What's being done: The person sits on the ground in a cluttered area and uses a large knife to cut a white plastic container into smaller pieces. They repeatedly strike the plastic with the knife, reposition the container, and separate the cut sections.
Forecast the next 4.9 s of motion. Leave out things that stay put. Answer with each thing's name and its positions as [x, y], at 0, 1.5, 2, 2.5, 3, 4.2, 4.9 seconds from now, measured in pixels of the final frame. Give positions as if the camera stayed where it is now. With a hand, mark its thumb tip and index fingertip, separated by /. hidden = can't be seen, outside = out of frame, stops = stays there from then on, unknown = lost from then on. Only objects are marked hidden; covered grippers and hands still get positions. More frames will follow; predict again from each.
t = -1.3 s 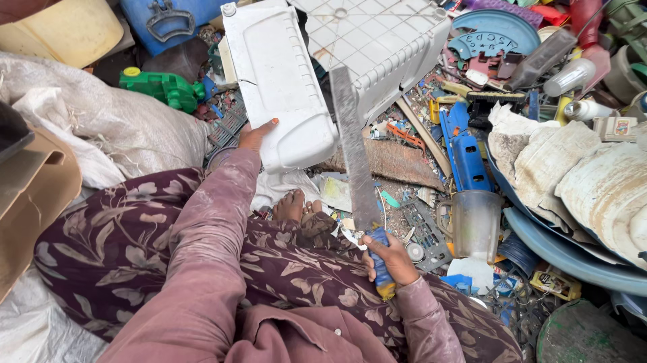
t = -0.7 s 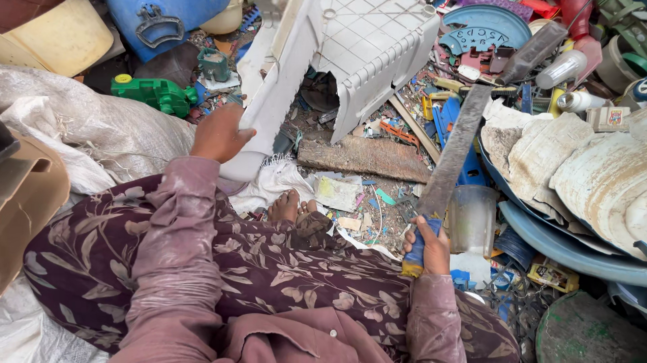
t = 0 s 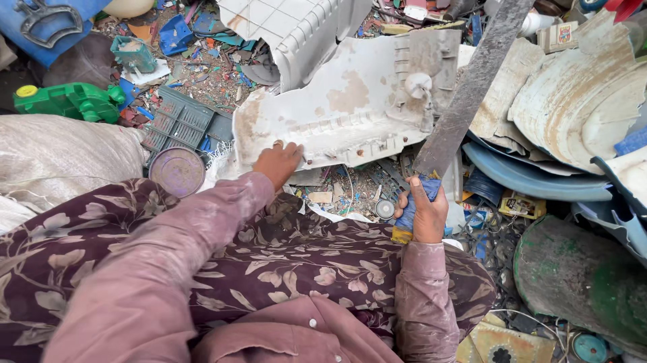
machete with blue handle: [459, 116] [372, 144] [607, 158] [371, 134] [405, 118] [605, 240] [382, 154]
broken white plastic container section: [346, 103] [321, 80] [321, 84] [314, 96] [313, 83] [300, 77] [296, 82]
left hand: [280, 171]/[298, 148] [279, 134]/[260, 124] [269, 148]/[254, 143] [269, 153]/[244, 139] [264, 142]/[241, 126] [229, 133]/[218, 111] [244, 140]/[222, 121]
right hand: [413, 180]/[410, 181] [367, 195]/[369, 192] [505, 166]/[526, 161] [354, 178]/[352, 180] [374, 177]/[372, 181] [631, 233]/[591, 210] [371, 198]/[368, 208]

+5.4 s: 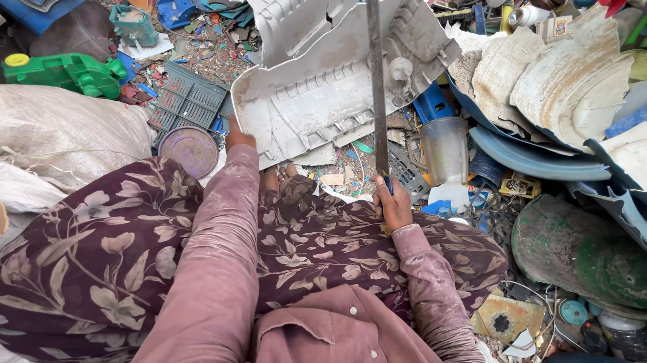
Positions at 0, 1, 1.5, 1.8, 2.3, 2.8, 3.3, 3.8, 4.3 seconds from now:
machete with blue handle: [379, 111] [593, 47] [342, 118] [306, 121] [380, 120] [326, 92] [382, 105] [323, 108] [415, 72]
broken white plastic container section: [339, 89] [336, 85] [350, 84] [349, 84] [365, 99] [335, 66] [353, 90] [343, 77] [357, 83]
left hand: [246, 134]/[233, 110] [250, 132]/[239, 107] [258, 127]/[246, 101] [258, 127]/[247, 102] [265, 130]/[255, 109] [251, 113]/[235, 93] [252, 120]/[246, 98] [265, 121]/[251, 102] [261, 111]/[254, 85]
right hand: [381, 179]/[373, 182] [461, 66]/[447, 80] [344, 178]/[351, 190] [281, 167]/[289, 171] [416, 187]/[400, 186] [325, 156]/[326, 169] [405, 143]/[413, 155] [317, 160]/[319, 168] [449, 99]/[465, 113]

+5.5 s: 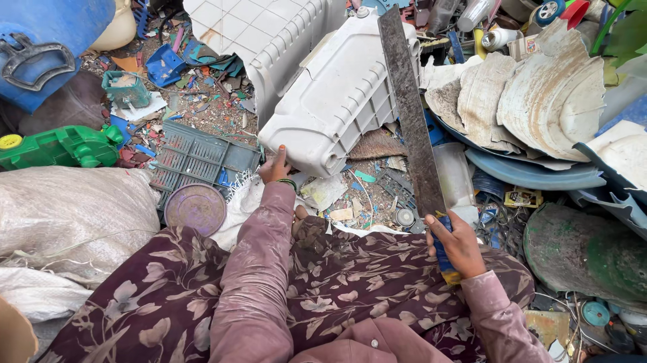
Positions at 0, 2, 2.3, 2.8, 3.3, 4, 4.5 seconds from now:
machete with blue handle: [417, 141] [367, 140] [365, 131] [363, 146] [376, 132] [362, 144] [370, 120]
broken white plastic container section: [339, 93] [325, 124] [321, 119] [319, 120] [328, 121] [324, 104] [311, 107]
left hand: [284, 146]/[283, 157] [276, 169]/[280, 178] [273, 168]/[281, 180] [261, 165]/[270, 170] [267, 161]/[271, 176] [327, 158]/[306, 114] [327, 156]/[304, 113]
right hand: [428, 218]/[429, 222] [412, 183]/[420, 177] [395, 200]/[405, 205] [383, 204]/[390, 214] [401, 178]/[409, 191] [389, 210]/[396, 222] [424, 159]/[442, 174]

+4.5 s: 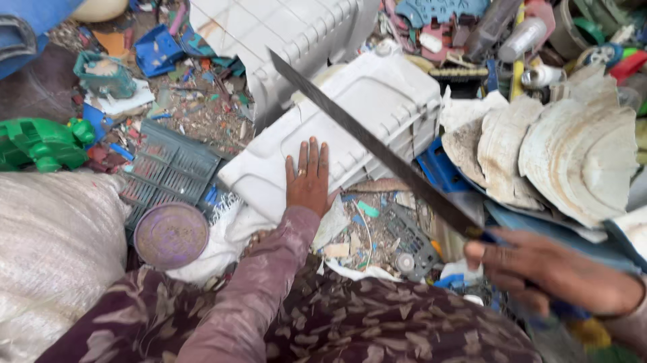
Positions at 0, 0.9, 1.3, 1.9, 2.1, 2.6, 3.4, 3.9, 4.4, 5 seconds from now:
machete with blue handle: [409, 176] [402, 209] [414, 207] [456, 197] [472, 191] [420, 192] [388, 215] [379, 219] [456, 199] [380, 227]
broken white plastic container section: [336, 131] [354, 148] [363, 160] [398, 163] [434, 142] [383, 138] [362, 123] [361, 123] [355, 121] [352, 124]
left hand: [344, 188]/[328, 138] [274, 164]/[247, 153] [293, 167]/[276, 170] [359, 172]/[334, 166] [373, 176]/[351, 164] [328, 201]/[328, 192] [260, 169]/[250, 158] [250, 162]/[240, 138] [254, 165]/[243, 149] [252, 168]/[241, 147]
right hand: [470, 245]/[487, 266] [408, 279]/[411, 290] [413, 279]/[409, 284] [428, 278]/[414, 277] [434, 279]/[418, 276] [412, 280]/[401, 283] [394, 281]/[390, 290] [401, 301]/[399, 312] [443, 292]/[432, 297] [405, 298]/[422, 313]

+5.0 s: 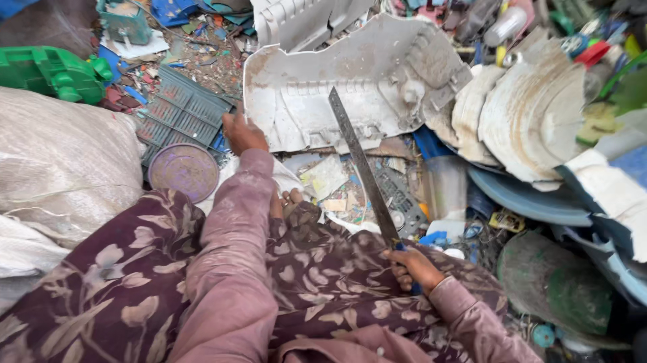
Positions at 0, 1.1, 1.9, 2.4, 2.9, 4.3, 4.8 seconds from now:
machete with blue handle: [370, 187] [393, 163] [365, 182] [404, 149] [366, 182] [436, 124] [362, 172]
right hand: [391, 250]/[406, 262] [391, 235]/[391, 250] [382, 251]/[394, 264] [388, 236]/[391, 253] [372, 241]/[379, 256] [382, 222]/[379, 233] [360, 231]/[360, 242]

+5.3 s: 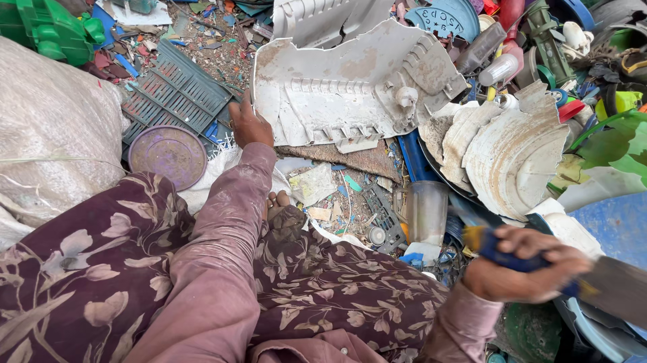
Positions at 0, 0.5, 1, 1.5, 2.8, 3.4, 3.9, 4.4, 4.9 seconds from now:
machete with blue handle: [612, 287] [342, 186] [405, 156] [371, 170] [353, 201] [347, 194] [415, 216] [404, 208] [403, 233]
broken white plastic container section: [354, 89] [358, 93] [353, 88] [352, 89] [348, 127] [355, 119] [363, 125] [378, 112] [360, 86]
left hand: [257, 117]/[247, 91] [254, 117]/[247, 93] [255, 117]/[247, 93] [256, 126]/[245, 102] [248, 156]/[240, 134] [258, 151]/[250, 128] [253, 154]/[245, 132] [272, 123]/[266, 109] [273, 144]/[258, 109]
right hand: [563, 267]/[534, 254] [333, 247]/[338, 260] [358, 235]/[356, 250] [349, 237]/[348, 253] [354, 256]/[358, 272] [335, 255]/[338, 264] [442, 285]/[427, 282] [412, 276]/[396, 274] [421, 299]/[401, 300]

